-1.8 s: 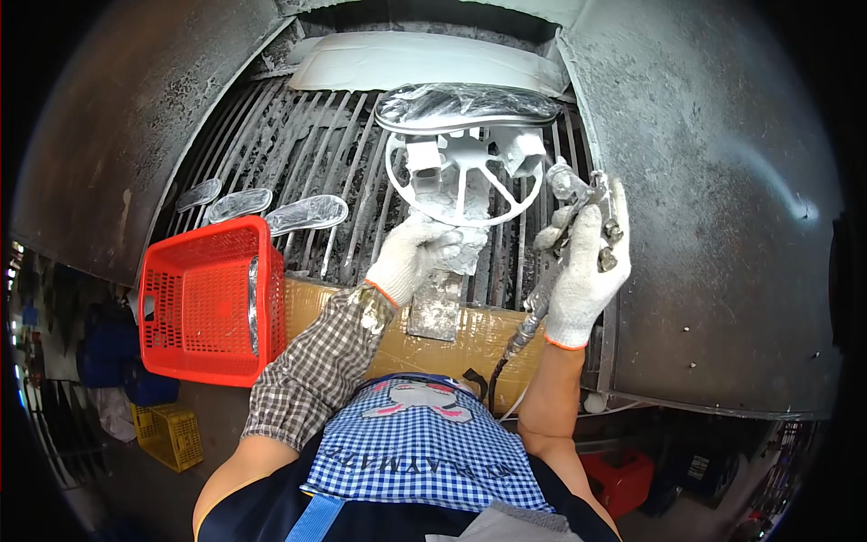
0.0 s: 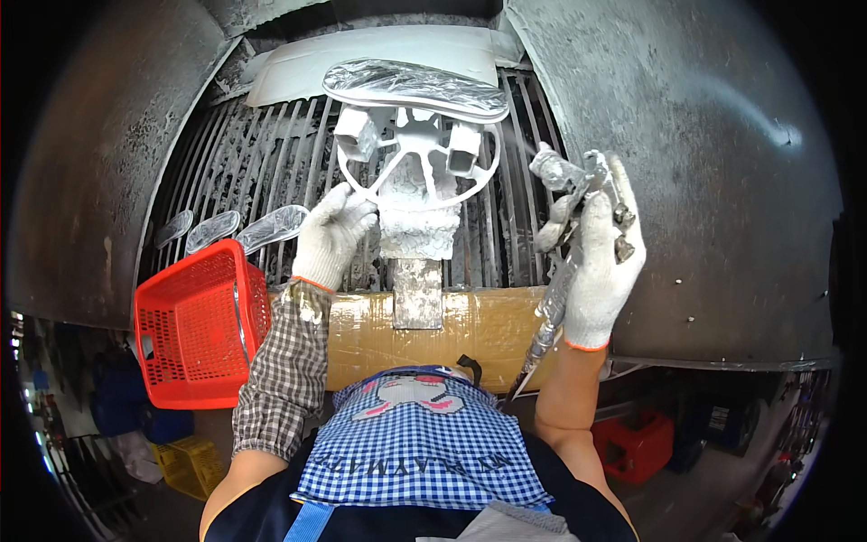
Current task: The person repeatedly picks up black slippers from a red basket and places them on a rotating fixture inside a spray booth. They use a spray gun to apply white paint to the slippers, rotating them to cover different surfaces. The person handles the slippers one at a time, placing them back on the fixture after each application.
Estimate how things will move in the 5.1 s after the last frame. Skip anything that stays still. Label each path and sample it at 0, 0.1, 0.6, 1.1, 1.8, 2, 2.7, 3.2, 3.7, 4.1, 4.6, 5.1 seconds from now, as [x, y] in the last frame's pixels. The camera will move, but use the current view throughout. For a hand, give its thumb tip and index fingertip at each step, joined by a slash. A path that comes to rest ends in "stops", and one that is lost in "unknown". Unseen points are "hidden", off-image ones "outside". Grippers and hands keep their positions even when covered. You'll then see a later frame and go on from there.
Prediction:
paint spray gun: [583, 187] [599, 189] [589, 206] [563, 215] [539, 185] [546, 177] [486, 182] [533, 170] [563, 173] [593, 177] [568, 194] [583, 211]
black slipper in plastic film: [415, 88] [418, 89] [422, 93] [428, 93] [425, 97] [425, 98] [417, 95] [419, 96] [425, 97] [427, 99] stops
left hand: [336, 198]/[351, 185] [330, 191]/[343, 183] [386, 212]/[405, 198] [346, 200]/[368, 186] [310, 171]/[325, 179] [302, 167]/[325, 170] [378, 208]/[400, 201] [357, 201]/[383, 198] [336, 196]/[368, 188] [322, 193]/[350, 188] [307, 184]/[333, 179] [368, 203]/[379, 205]
right hand: [598, 194]/[605, 159] [605, 201]/[613, 167] [604, 219]/[607, 180] [584, 221]/[587, 180] [549, 192]/[550, 155] [561, 182]/[564, 148] [495, 203]/[504, 152] [543, 176]/[552, 141] [572, 179]/[580, 150] [601, 185]/[613, 156] [572, 212]/[583, 170] [599, 225]/[605, 183]

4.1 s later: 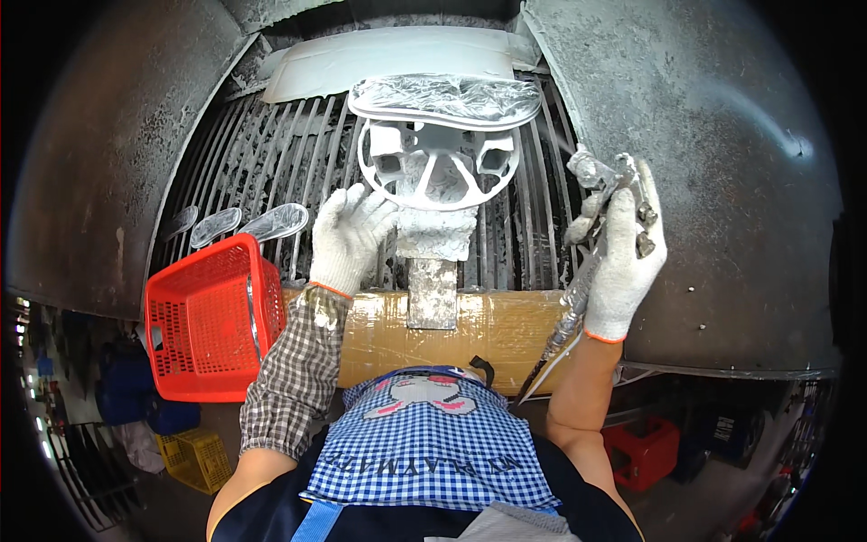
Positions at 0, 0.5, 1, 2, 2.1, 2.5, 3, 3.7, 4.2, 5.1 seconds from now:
paint spray gun: [610, 184] [586, 201] [600, 218] [608, 224] [608, 221] [568, 218] [534, 186] [583, 248] [580, 282] [557, 299]
black slipper in plastic film: [444, 100] [447, 102] [448, 102] [443, 103] [441, 103] [430, 104] [426, 97] [428, 88] [430, 87] [298, 102]
left hand: [336, 191]/[364, 187] [322, 182]/[348, 178] [383, 203]/[394, 206] [366, 198]/[396, 191] [360, 196]/[390, 187] [351, 205]/[371, 205] [370, 226]/[387, 226] [376, 200]/[403, 196] [419, 170]/[419, 155] [294, 104]/[306, 92]
right hand: [618, 192]/[630, 163] [590, 219]/[601, 176] [616, 232]/[622, 191] [627, 233]/[629, 192] [623, 234]/[624, 192] [588, 231]/[590, 183] [548, 202]/[550, 160] [586, 251]/[602, 224] [578, 290]/[598, 263] [555, 301]/[572, 276]

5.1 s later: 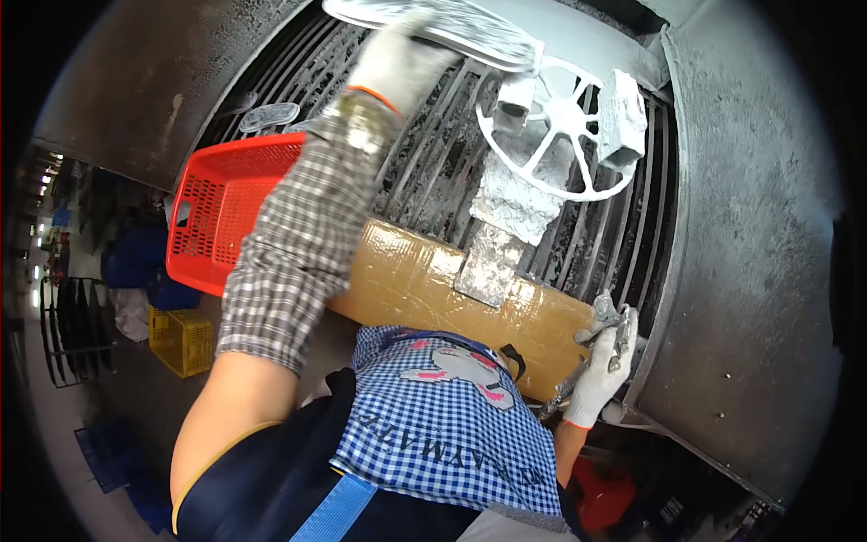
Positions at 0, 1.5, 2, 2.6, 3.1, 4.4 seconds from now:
paint spray gun: [611, 327] [588, 310] [587, 302] [586, 312] [595, 309] [540, 315]
black slipper in plastic film: [440, 22] [416, 136] stops
black slipper in plastic film: [295, 224] [295, 224] [295, 224] [306, 181] [242, 150] [499, 256]
left hand: [432, 22]/[445, 15] [436, 179]/[440, 184] [284, 186]/[270, 183] [317, 182]/[298, 175] [200, 148]/[188, 154] [436, 252]/[455, 247]
right hand: [611, 329]/[631, 310] [587, 316]/[608, 294] [588, 309]/[606, 288] [582, 320]/[607, 299] [591, 315]/[609, 293] [525, 324]/[559, 285]

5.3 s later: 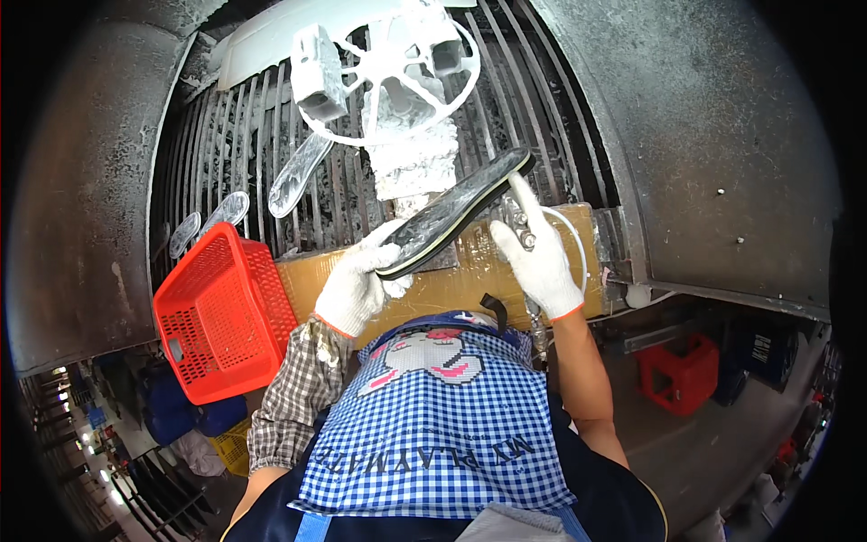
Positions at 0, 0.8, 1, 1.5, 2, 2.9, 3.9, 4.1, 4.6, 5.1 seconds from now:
paint spray gun: [523, 241] [498, 272] [517, 266] [518, 262] [517, 259] [538, 238] [396, 86] [425, 74] [479, 65] [478, 61]
black slipper in plastic film: [454, 213] [475, 161] [411, 49] outside [346, 4] [344, 15] stops
left hand: [393, 249]/[411, 221] [420, 186]/[413, 118] [334, 81]/[323, 51] [239, 25]/[249, 20] [270, 25]/[280, 21] [288, 126]/[288, 121] [410, 147]/[424, 122] [408, 145]/[421, 121] [403, 145]/[419, 125] [400, 145]/[420, 129]
right hand: [495, 226]/[517, 171] [494, 294]/[496, 247] [505, 283]/[510, 240] [504, 277]/[511, 237] [505, 276]/[512, 234] [531, 249]/[537, 210] [399, 115]/[406, 43] [428, 96]/[433, 36] [471, 86]/[490, 31] [483, 79]/[488, 33]

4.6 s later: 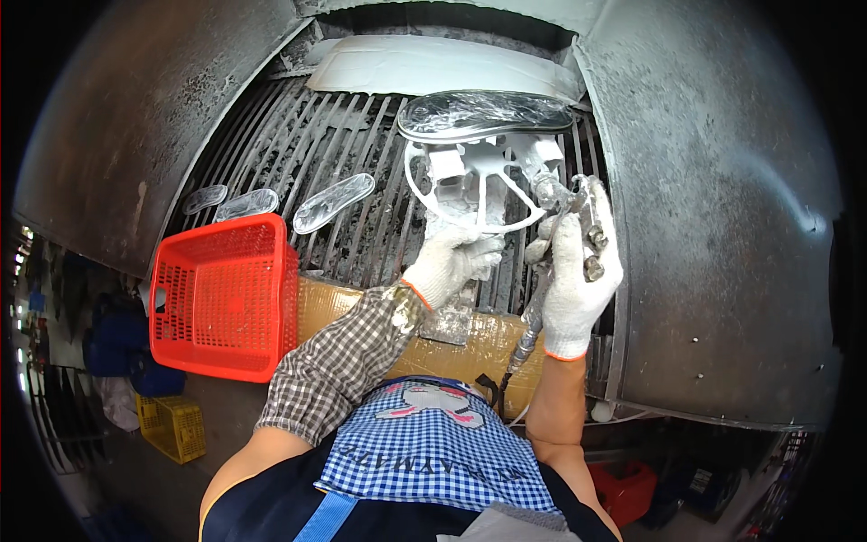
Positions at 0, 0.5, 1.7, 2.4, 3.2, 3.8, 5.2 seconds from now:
paint spray gun: [569, 207] [569, 204] [633, 211] [646, 221] [641, 259] [630, 264] [556, 230]
black slipper in plastic film: [485, 115] [487, 116] [490, 117] [496, 115] [506, 120] [507, 125] [496, 123]
left hand: [469, 231]/[483, 219] [468, 230]/[484, 223] [468, 226]/[485, 221] [429, 221]/[448, 211] [433, 227]/[450, 219] [421, 218]/[444, 209] [418, 211]/[432, 211]
right hand: [561, 220]/[583, 186] [570, 219]/[580, 186] [632, 218]/[644, 191] [646, 226]/[655, 202] [649, 274]/[657, 241] [637, 284]/[642, 244] [560, 253]/[573, 206]

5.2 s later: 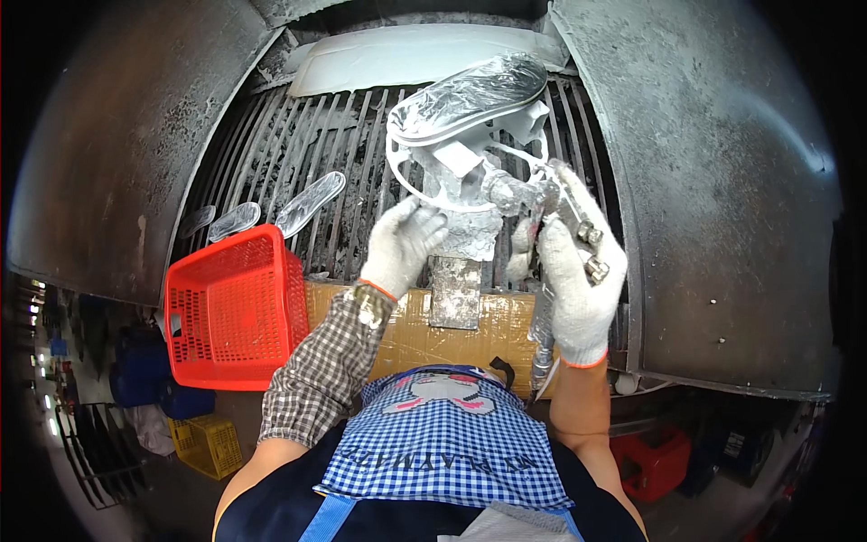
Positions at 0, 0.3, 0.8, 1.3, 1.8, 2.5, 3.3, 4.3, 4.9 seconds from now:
paint spray gun: [539, 201] [550, 181] [587, 180] [613, 188] [635, 194] [652, 230] [625, 242] [562, 182] [616, 272]
left hand: [406, 201]/[420, 199] [429, 217]/[448, 204] [414, 215]/[436, 198] [398, 211]/[423, 190] [380, 197]/[401, 183] [378, 183]/[388, 177] [413, 212]/[435, 194] [405, 225]/[419, 211] [411, 208]/[429, 191]
right hand: [545, 225]/[555, 172] [555, 202]/[562, 159] [594, 192]/[600, 156] [624, 196]/[628, 165] [646, 202]/[650, 172] [661, 246]/[668, 208] [641, 264]/[644, 216] [576, 195]/[577, 157] [612, 280]/[631, 254]

